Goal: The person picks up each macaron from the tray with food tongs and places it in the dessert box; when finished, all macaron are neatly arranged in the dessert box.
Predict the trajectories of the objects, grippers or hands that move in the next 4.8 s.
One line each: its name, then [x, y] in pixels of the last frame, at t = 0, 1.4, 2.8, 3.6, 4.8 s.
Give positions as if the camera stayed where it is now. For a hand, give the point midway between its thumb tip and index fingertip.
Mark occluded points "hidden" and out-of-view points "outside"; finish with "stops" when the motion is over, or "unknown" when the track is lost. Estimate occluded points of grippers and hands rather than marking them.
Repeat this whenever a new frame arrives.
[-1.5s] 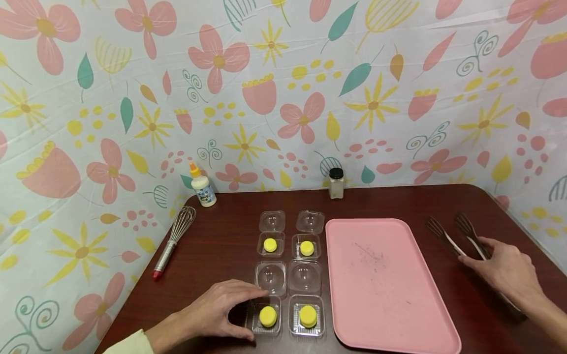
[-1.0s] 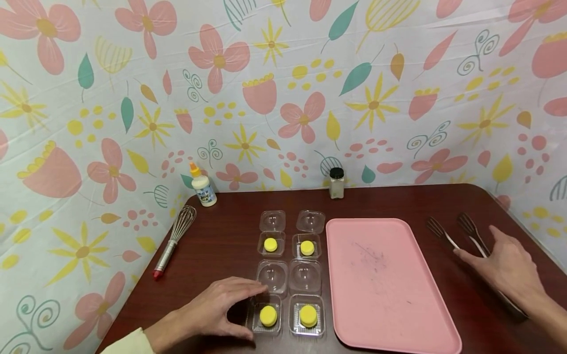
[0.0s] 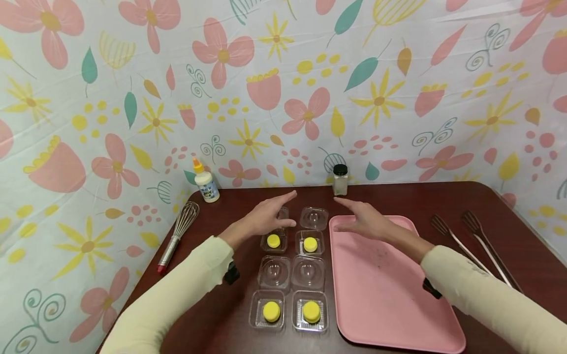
clear plastic dome lid: [314, 217] [313, 208] [309, 216] [310, 223] [309, 241]
left hand: [305, 208] [314, 206] [312, 210] [313, 225] [313, 240]
right hand: [344, 212] [327, 206] [331, 214] [326, 222] [324, 240]

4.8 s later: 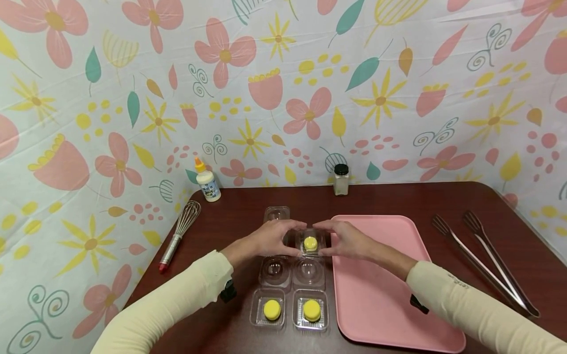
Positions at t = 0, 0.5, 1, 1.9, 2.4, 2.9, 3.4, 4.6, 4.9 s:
left hand: [313, 240] [314, 240] [315, 238] [316, 237] [315, 238] [315, 236] [308, 236] [306, 267] [307, 269]
right hand: [325, 239] [324, 240] [326, 239] [326, 238] [326, 239] [325, 237] [329, 234] [329, 271] [327, 270]

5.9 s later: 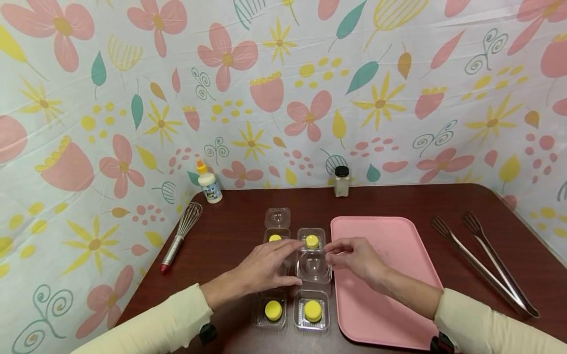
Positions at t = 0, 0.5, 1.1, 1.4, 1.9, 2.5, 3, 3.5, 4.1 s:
clear plastic dome lid: [314, 265] [315, 264] [313, 261] [314, 263] [312, 268] [313, 295] [312, 307] stops
left hand: [314, 263] [315, 256] [316, 259] [318, 264] [316, 267] [319, 295] [319, 307] stops
right hand: [334, 255] [335, 255] [336, 267] [335, 268] [328, 265] [327, 293] [326, 306] [326, 310] [325, 312]

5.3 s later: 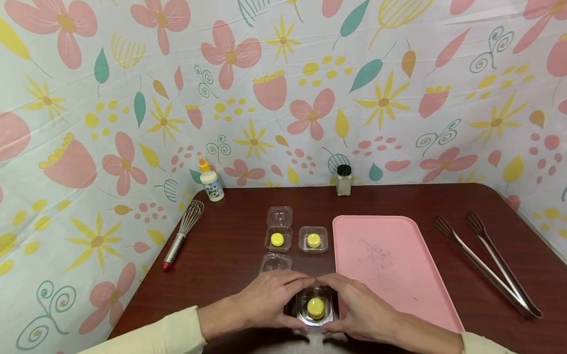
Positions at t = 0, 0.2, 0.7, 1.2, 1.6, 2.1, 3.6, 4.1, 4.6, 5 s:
left hand: [321, 306] [321, 306] [321, 306] [297, 230] [280, 209] [277, 213] [280, 209] [281, 209] [284, 213] [284, 215]
right hand: [325, 305] [327, 305] [328, 304] [319, 237] [307, 218] [302, 214] [297, 209] stops

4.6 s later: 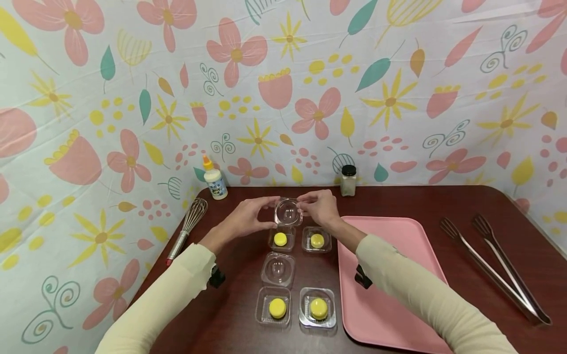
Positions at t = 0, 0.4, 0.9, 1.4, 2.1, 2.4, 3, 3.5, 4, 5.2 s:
clear plastic dome lid: [288, 211] [288, 214] [287, 216] [286, 217] [282, 226] [282, 231] [281, 236] stops
left hand: [287, 212] [288, 215] [289, 213] [289, 218] [287, 223] [286, 227] [286, 235] stops
right hand: [306, 203] [304, 206] [308, 214] [305, 217] [299, 224] [297, 228] [296, 236] stops

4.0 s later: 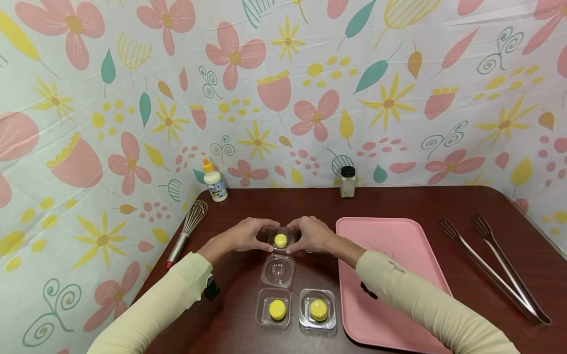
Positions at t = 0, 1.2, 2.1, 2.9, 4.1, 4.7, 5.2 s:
left hand: [286, 237] [285, 240] [286, 241] [283, 237] [275, 263] [276, 267] [275, 262]
right hand: [295, 241] [294, 241] [295, 242] [304, 233] [298, 266] [295, 267] [292, 262]

